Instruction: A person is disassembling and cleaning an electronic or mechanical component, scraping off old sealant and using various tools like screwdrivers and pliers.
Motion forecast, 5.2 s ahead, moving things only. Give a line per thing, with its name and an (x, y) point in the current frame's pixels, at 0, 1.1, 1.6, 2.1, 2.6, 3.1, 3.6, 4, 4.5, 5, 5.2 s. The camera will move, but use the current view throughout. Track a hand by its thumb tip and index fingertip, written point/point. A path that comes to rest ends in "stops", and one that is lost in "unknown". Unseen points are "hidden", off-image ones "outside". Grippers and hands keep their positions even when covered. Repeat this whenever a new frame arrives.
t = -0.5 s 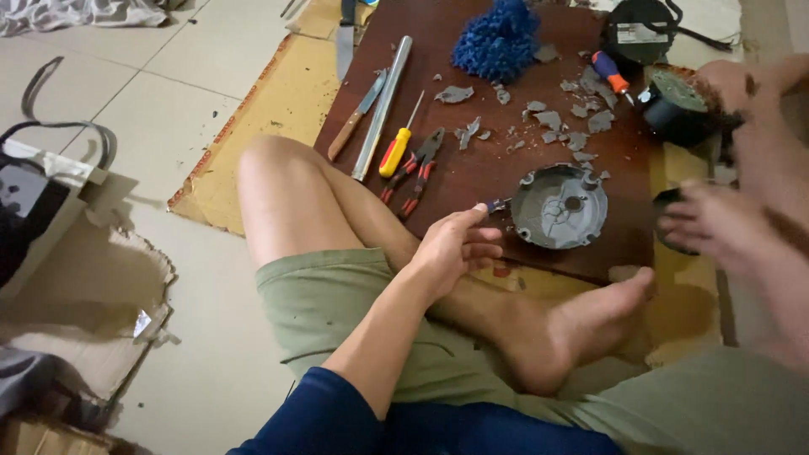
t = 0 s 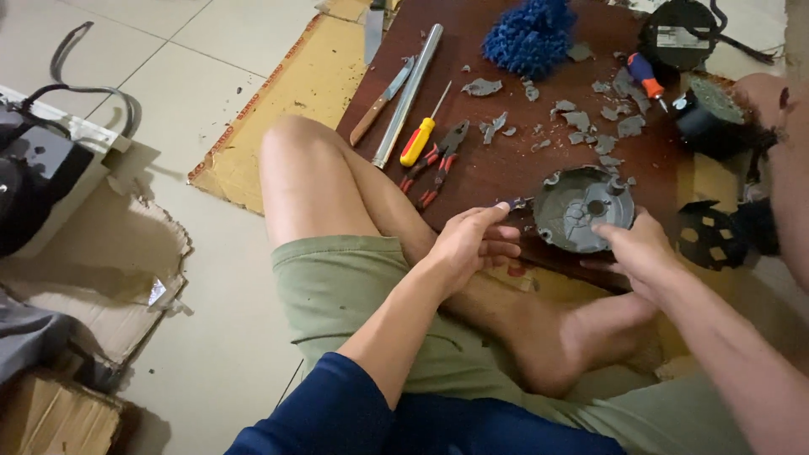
round gray motor housing: (584, 210) (628, 201) (724, 199) (719, 211) stops
long blue-handled screwdriver: (520, 203) (531, 200) (535, 199) (535, 197) (461, 145) (453, 131) (462, 130) (460, 129) (453, 129) (454, 116) (454, 122)
blue microfiber duster: (531, 37) (531, 37) (531, 37) (531, 37) (531, 37) (606, 14) (580, 214) (601, 35) (522, 149) (494, 163) (503, 69)
left hand: (505, 204)/(506, 216) (504, 203)/(503, 215) (505, 204)/(502, 216) (510, 223)/(507, 209) (453, 178)/(442, 176) (448, 164)/(440, 170) (454, 159)/(445, 167) (451, 159)/(443, 168) (447, 160)/(440, 168) (444, 147)/(440, 157) (446, 150)/(441, 161)
right hand: (595, 224)/(607, 213) (651, 203)/(644, 201) (746, 209)/(740, 205) (747, 238)/(775, 234) (548, 94)/(548, 85) outside (577, 207)/(623, 197) (616, 39)/(619, 40) (527, 155)/(539, 130) (521, 188)/(496, 136) (526, 73)/(528, 54)

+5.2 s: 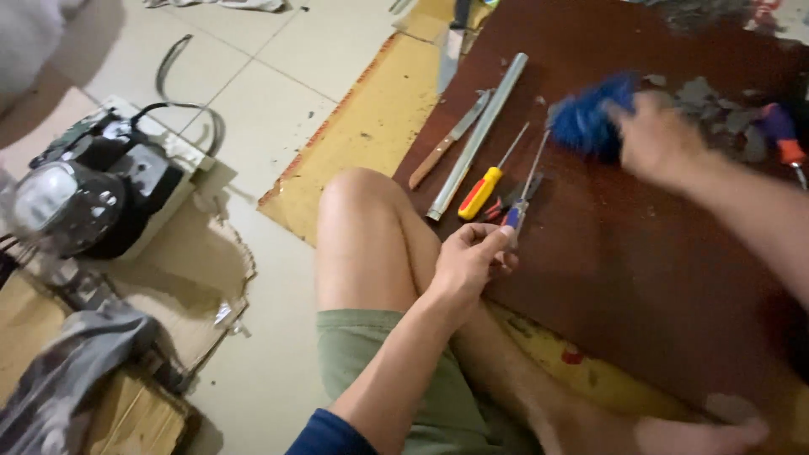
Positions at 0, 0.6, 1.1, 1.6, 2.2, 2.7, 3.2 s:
long blue-handled screwdriver: (523, 196) (512, 187) (529, 192) (528, 190) (559, 227) (572, 241) (570, 238)
blue microfiber duster: (594, 119) (591, 81) (762, 196) (749, 177) (667, 93) stops
left hand: (510, 227)/(503, 235) (509, 225)/(499, 231) (514, 227)/(506, 234) (515, 223)/(505, 230) (546, 267)/(526, 252) (546, 285)/(528, 269) (548, 283)/(528, 269)
right hand: (622, 131)/(629, 105) (611, 107)/(598, 84) (706, 217)/(768, 211) (720, 197)/(779, 180) (792, 289)/(741, 294) outside/(797, 366) outside

